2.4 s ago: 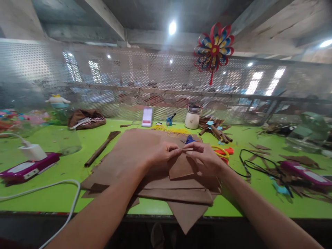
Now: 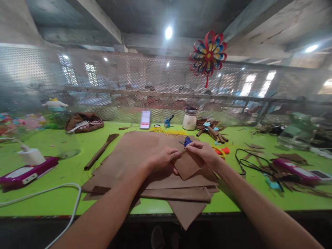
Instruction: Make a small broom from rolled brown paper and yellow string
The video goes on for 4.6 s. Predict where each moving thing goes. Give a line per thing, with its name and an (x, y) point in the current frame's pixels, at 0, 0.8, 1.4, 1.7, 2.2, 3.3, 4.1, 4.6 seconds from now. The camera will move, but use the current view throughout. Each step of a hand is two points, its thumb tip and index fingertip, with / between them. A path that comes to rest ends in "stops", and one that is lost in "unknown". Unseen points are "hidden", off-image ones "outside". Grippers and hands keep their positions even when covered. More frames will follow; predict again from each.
small brown paper piece: (186, 165) (188, 164) (185, 166) (184, 168) (184, 165) (178, 157) (180, 160) (178, 158)
left hand: (183, 155)/(184, 162) (183, 156)/(181, 162) (183, 156)/(181, 161) (182, 156)/(179, 160) (181, 154)/(177, 159) (172, 146)/(168, 150) (175, 149)/(172, 150) (170, 148)/(170, 149)
right hand: (189, 149)/(188, 151) (188, 151)/(189, 152) (185, 151)/(185, 156) (184, 152)/(185, 156) (186, 147)/(187, 154) (177, 144)/(177, 147) (183, 148)/(183, 152) (184, 150)/(178, 141)

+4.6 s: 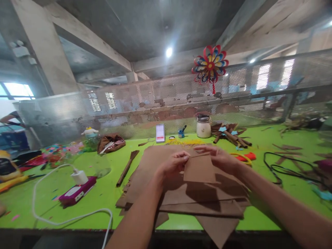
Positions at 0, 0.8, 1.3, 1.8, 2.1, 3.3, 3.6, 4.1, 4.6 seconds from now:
left hand: (189, 159)/(189, 160) (192, 157)/(194, 159) (192, 159)/(192, 156) (191, 158)/(193, 157) (194, 160)/(190, 170) (196, 164)/(194, 171) stops
right hand: (204, 160)/(196, 152) (198, 162)/(198, 165) (201, 158)/(198, 155) (202, 158)/(200, 156) (200, 162)/(197, 162) (199, 162)/(201, 165) stops

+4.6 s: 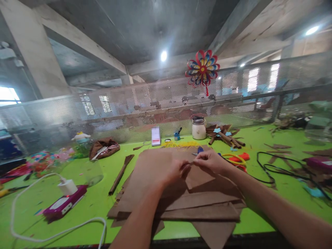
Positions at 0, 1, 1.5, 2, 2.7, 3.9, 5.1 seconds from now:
small brown paper piece: (198, 176) (196, 173) (195, 171) (192, 169) (189, 176) (194, 177) (192, 174)
left hand: (192, 167)/(188, 174) (188, 165)/(183, 171) (187, 162)/(182, 167) (183, 161)/(180, 165) (187, 164)/(184, 169) (189, 166)/(186, 170) (183, 158)/(187, 161)
right hand: (194, 162)/(197, 167) (196, 159)/(197, 165) (196, 156)/(204, 164) (194, 156)/(203, 164) (190, 163)/(198, 171) (192, 163)/(196, 170) (195, 164)/(193, 167)

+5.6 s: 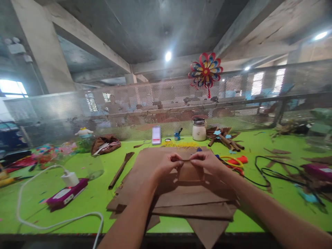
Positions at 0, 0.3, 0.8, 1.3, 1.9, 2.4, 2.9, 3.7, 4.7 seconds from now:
small brown paper piece: (190, 171) (190, 171) (191, 174) (190, 176) (189, 178) (191, 177) (191, 176) (193, 174) (194, 174)
left hand: (185, 164)/(183, 164) (184, 165)/(182, 164) (186, 167)/(186, 169) (185, 162)/(183, 174) (187, 167)/(182, 174) (187, 167)/(184, 172) (187, 168)/(182, 173) (184, 166)/(181, 169) (184, 158)/(188, 163)
right hand: (192, 164)/(190, 162) (193, 163)/(190, 161) (192, 166)/(190, 163) (192, 166)/(190, 164) (193, 169)/(188, 164) (190, 164)/(194, 169) (190, 165)/(195, 171) (198, 162)/(190, 161) (192, 166)/(192, 172)

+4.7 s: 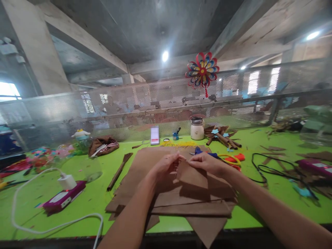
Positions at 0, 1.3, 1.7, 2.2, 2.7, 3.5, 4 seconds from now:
left hand: (182, 157)/(187, 162) (185, 164)/(182, 172) (187, 165)/(184, 172) (188, 166)/(185, 173) (188, 167)/(186, 173) (185, 166)/(180, 174) (184, 164)/(180, 170)
right hand: (190, 164)/(190, 171) (187, 164)/(184, 167) (190, 164)/(188, 165) (190, 165)/(192, 167) (191, 165)/(193, 169) (194, 162)/(199, 166) (194, 160)/(198, 164)

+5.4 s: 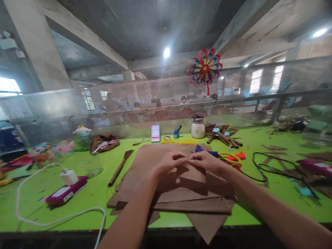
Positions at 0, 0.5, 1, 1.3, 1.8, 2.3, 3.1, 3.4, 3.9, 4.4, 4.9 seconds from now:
small brown paper piece: (191, 171) (186, 165) (186, 171) (185, 172) (186, 173) (186, 172) (190, 167) stops
left hand: (185, 158)/(186, 160) (183, 159)/(182, 157) (185, 163)/(180, 172) (185, 164)/(181, 171) (185, 165)/(184, 171) (185, 164)/(183, 170) (185, 163)/(182, 168) (186, 162)/(183, 167) (187, 163)/(186, 168) (187, 161)/(184, 167) (182, 163)/(181, 166)
right hand: (189, 162)/(190, 167) (191, 159)/(189, 158) (188, 164)/(185, 164) (187, 163)/(185, 164) (187, 164)/(186, 166) (187, 163)/(185, 164) (192, 159)/(197, 165) (190, 161)/(192, 165) (190, 162)/(194, 167) (193, 160)/(196, 163) (198, 158)/(193, 158)

